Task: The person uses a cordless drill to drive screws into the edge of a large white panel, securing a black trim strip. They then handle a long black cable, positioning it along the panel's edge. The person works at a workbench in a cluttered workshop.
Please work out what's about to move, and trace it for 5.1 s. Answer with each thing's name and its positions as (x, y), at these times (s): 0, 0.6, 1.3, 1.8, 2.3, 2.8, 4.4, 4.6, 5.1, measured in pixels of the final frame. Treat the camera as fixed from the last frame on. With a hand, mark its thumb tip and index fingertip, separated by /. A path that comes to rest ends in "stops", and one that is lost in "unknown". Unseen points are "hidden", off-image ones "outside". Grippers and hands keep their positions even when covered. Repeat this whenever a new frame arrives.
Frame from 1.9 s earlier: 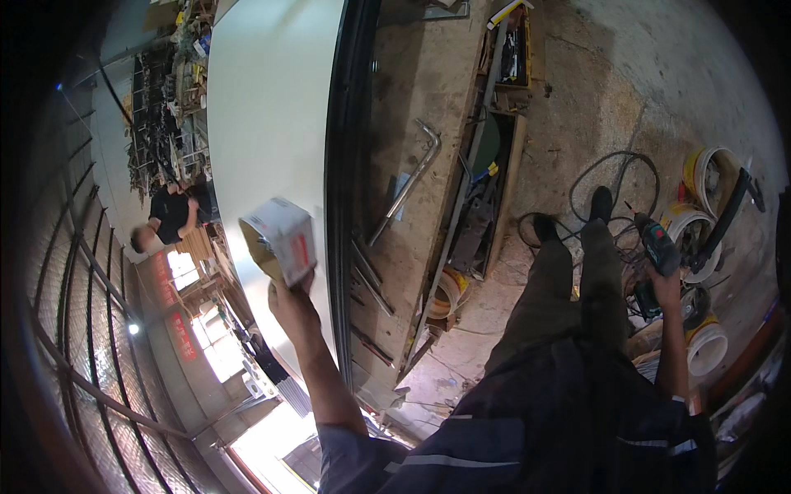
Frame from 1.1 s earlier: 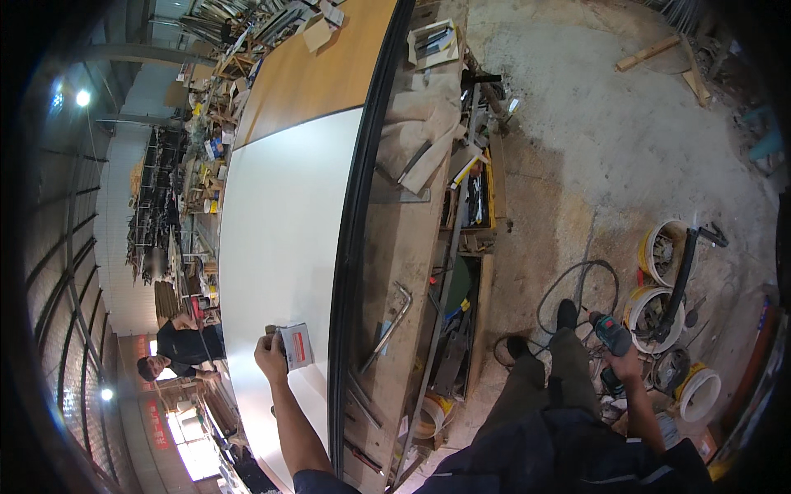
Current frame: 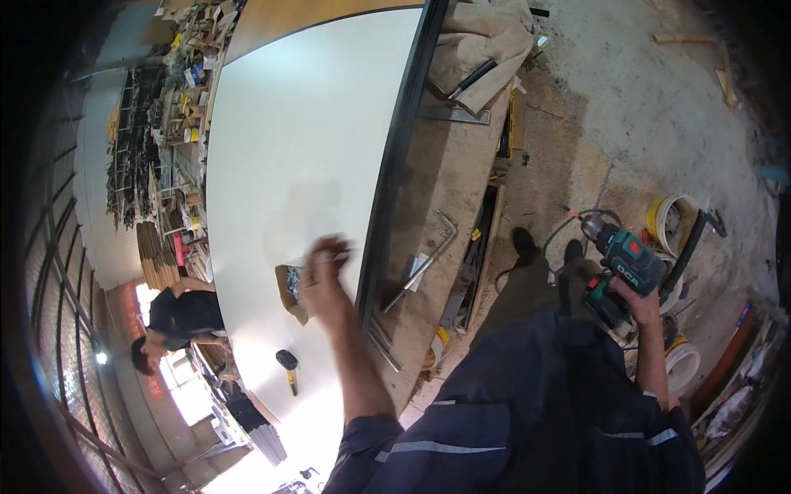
teal cordless drill: (625, 257) (594, 232) (575, 230) (518, 205) (502, 196) (510, 251) (494, 209) stops
metal screw: (342, 254) (475, 206) (466, 197) (404, 150) (393, 142) (375, 184) hidden hidden hidden
left hand: (324, 252)/(326, 238) (463, 210)/(469, 200) (456, 190)/(467, 198) (384, 174)/(348, 144) (383, 173)/(353, 143) (382, 175)/(349, 151) (381, 185)/(355, 146) stops
right hand: (612, 285)/(617, 264) (584, 267)/(581, 242) (577, 248)/(561, 223) (506, 237)/(499, 219) (487, 227)/(478, 209) (490, 277)/(481, 253) (484, 222)/(462, 214) (479, 237)/(465, 220) (476, 237)/(466, 222)

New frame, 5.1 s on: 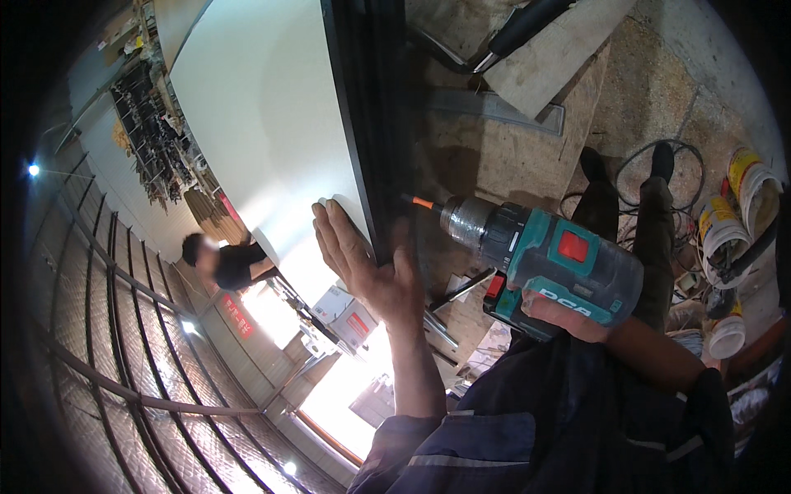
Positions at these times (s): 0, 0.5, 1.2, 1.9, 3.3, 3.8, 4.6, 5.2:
teal cordless drill: (560, 263) (567, 256) (568, 256) (652, 245) (769, 323) hidden hidden hidden
left hand: (398, 226)/(334, 203) (412, 217)/(324, 200) (413, 214)/(328, 201) (392, 209)/(342, 199) (413, 320)/(393, 279) unknown
right hand: (528, 311)/(518, 288) (526, 312)/(519, 290) (528, 305)/(520, 282) (613, 299)/(598, 261) (737, 352)/(750, 325) unknown

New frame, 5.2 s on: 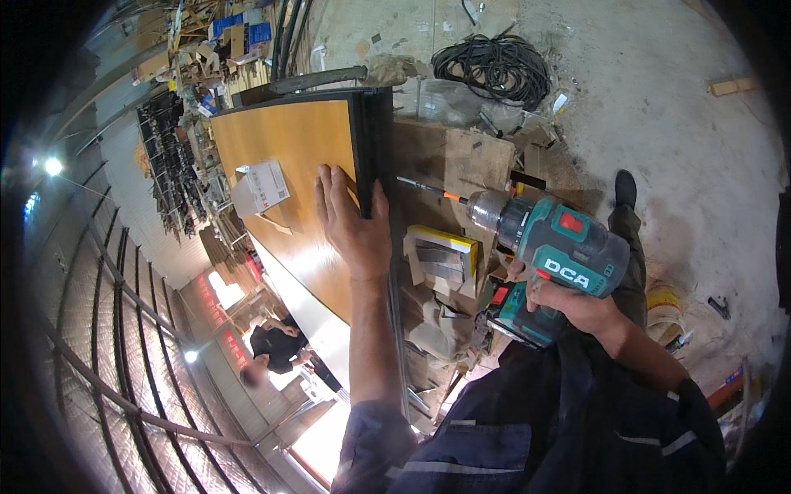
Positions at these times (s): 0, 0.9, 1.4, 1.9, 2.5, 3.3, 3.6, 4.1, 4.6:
teal cordless drill: (562, 245) (514, 245) (520, 273) (512, 272) (504, 263) (505, 252) (504, 250) (503, 249) (503, 231)
metal screw: (407, 180) (382, 190) (380, 197) (378, 200) hidden hidden hidden hidden hidden
left hand: (372, 188)/(336, 169) (378, 233)/(341, 210) (380, 239)/(341, 217) (378, 244)/(342, 217) (379, 241)/(344, 217) (395, 237)/(337, 211) (394, 238)/(334, 213) (392, 239)/(335, 214) (384, 232)/(337, 212)
right hand: (533, 289)/(526, 273) (488, 287)/(483, 278) (482, 307)/(481, 302) (474, 311)/(471, 291) (473, 299)/(470, 287) (475, 293)/(475, 285) (471, 292)/(466, 274) (469, 291)/(465, 271) (477, 277)/(468, 259)

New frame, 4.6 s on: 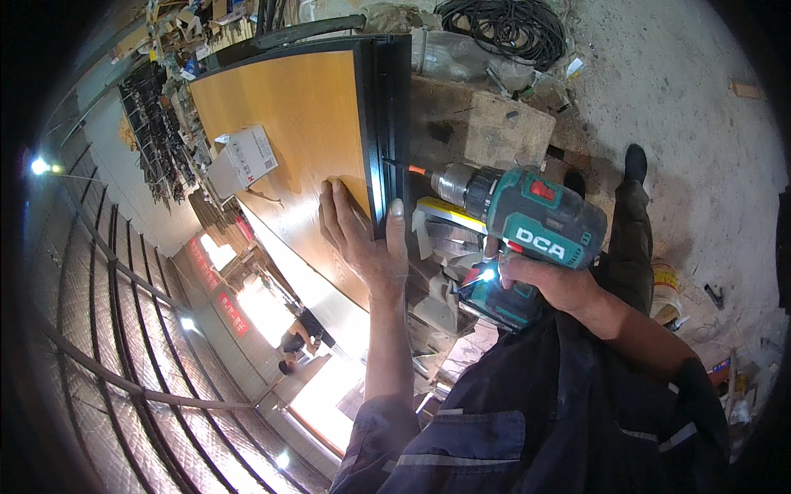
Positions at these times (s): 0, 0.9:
teal cordless drill: (535, 219) (643, 253)
right hand: (502, 268)/(493, 247) (617, 285)/(613, 258)

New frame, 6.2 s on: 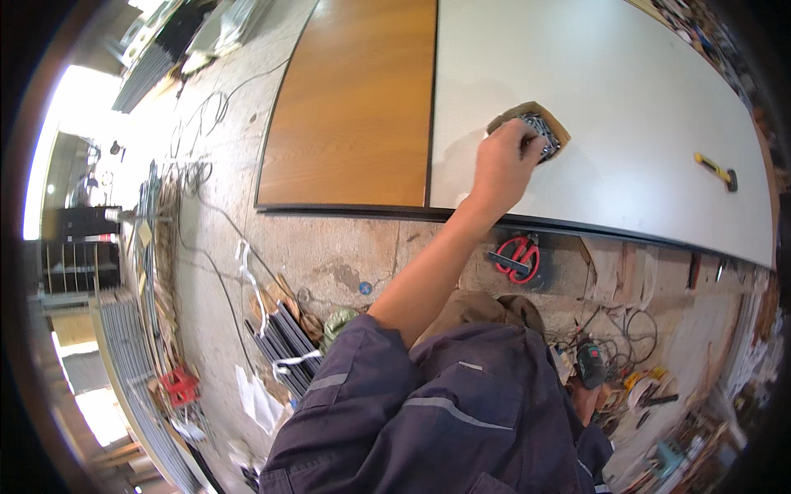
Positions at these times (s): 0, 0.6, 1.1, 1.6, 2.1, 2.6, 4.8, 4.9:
teal cordless drill: (590, 364) (499, 407) (362, 397) (310, 384) (314, 364) (311, 323) (296, 282) (297, 281)
metal screw: hidden (471, 281) (351, 285) (333, 281) (320, 278) (318, 234) hidden hidden
left hand: (542, 142)/(533, 139) (468, 287)/(478, 275) (347, 287)/(356, 283) (301, 300)/(309, 297) (286, 228)/(282, 187) (295, 203)/(302, 163) (291, 198)/(301, 172) (290, 198)/(302, 172)
right hand: (568, 387)/(573, 381) (468, 408)/(481, 399) (339, 394)/(360, 385) (294, 380)/(313, 369) (294, 356)/(310, 351) (288, 318)/(305, 312) (291, 280)/(314, 261) (292, 279)/(314, 260)

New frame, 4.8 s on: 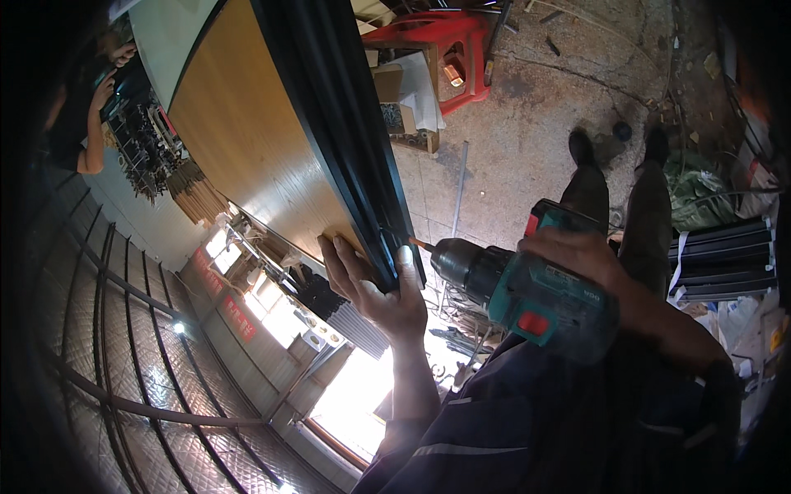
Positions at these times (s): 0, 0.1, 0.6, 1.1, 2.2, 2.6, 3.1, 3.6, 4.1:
teal cordless drill: (544, 305) (544, 300) (550, 295) (542, 281) (707, 189) hidden hidden hidden hidden
left hand: (398, 252)/(336, 239) (397, 253)/(335, 238) (396, 253)/(338, 237) (397, 251)/(338, 234) (395, 239)/(344, 223) (124, 64)/(131, 59) unknown
right hand: (536, 311)/(516, 245) (536, 308)/(516, 243) (535, 304)/(517, 238) (537, 307)/(518, 236) (705, 222)/(705, 178) unknown

